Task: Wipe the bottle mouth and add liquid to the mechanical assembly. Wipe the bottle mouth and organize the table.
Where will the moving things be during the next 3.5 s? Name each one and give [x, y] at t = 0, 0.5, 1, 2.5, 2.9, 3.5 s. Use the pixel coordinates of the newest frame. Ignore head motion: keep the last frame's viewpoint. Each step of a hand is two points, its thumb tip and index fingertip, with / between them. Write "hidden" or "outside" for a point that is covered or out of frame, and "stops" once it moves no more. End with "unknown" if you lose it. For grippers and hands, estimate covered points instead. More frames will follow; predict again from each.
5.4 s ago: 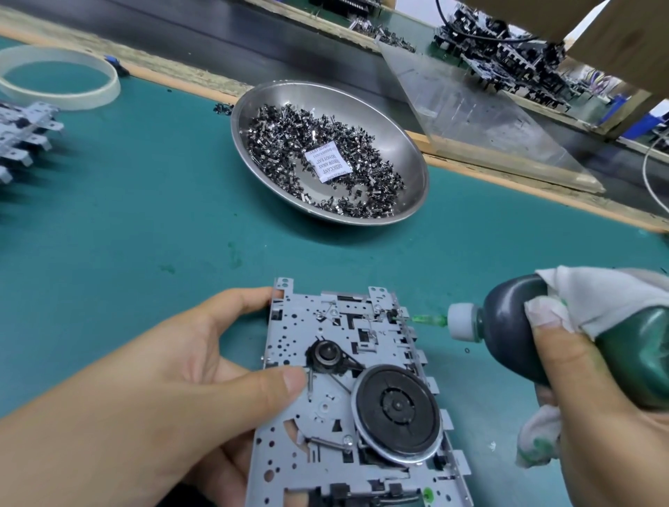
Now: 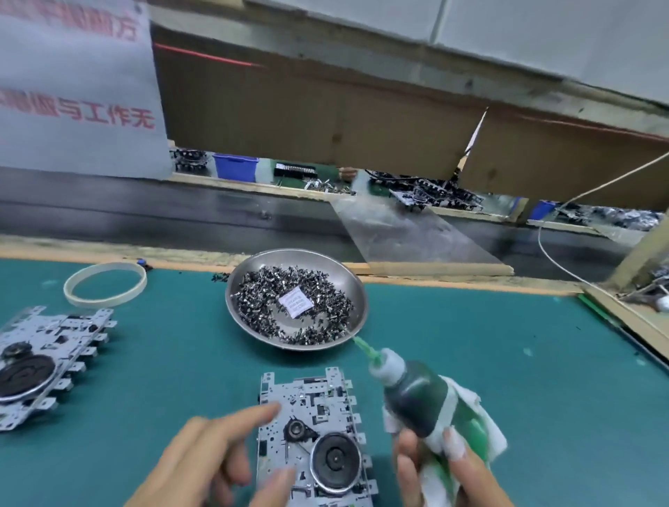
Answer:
white cloth with green stains: hidden hidden hidden [463, 463] [463, 463] [464, 438]

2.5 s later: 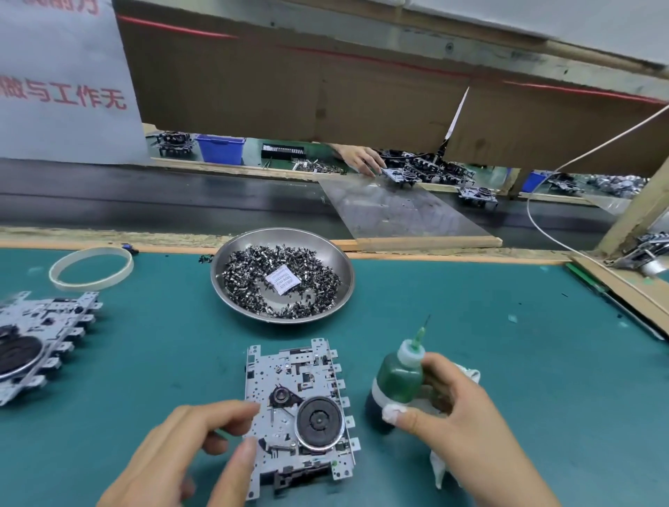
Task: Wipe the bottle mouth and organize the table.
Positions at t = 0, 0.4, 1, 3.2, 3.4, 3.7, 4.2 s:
white cloth with green stains: [444, 418] [444, 418] [444, 397] stops
metal mechanical assembly with black flywheel: [298, 410] [298, 410] [298, 410] hidden hidden [202, 339] [154, 326]
left hand: [249, 459]/[275, 397] [206, 467]/[229, 459] outside/[217, 483] unknown
right hand: [377, 417]/[384, 375] [385, 426]/[401, 352] [431, 406]/[407, 389] unknown

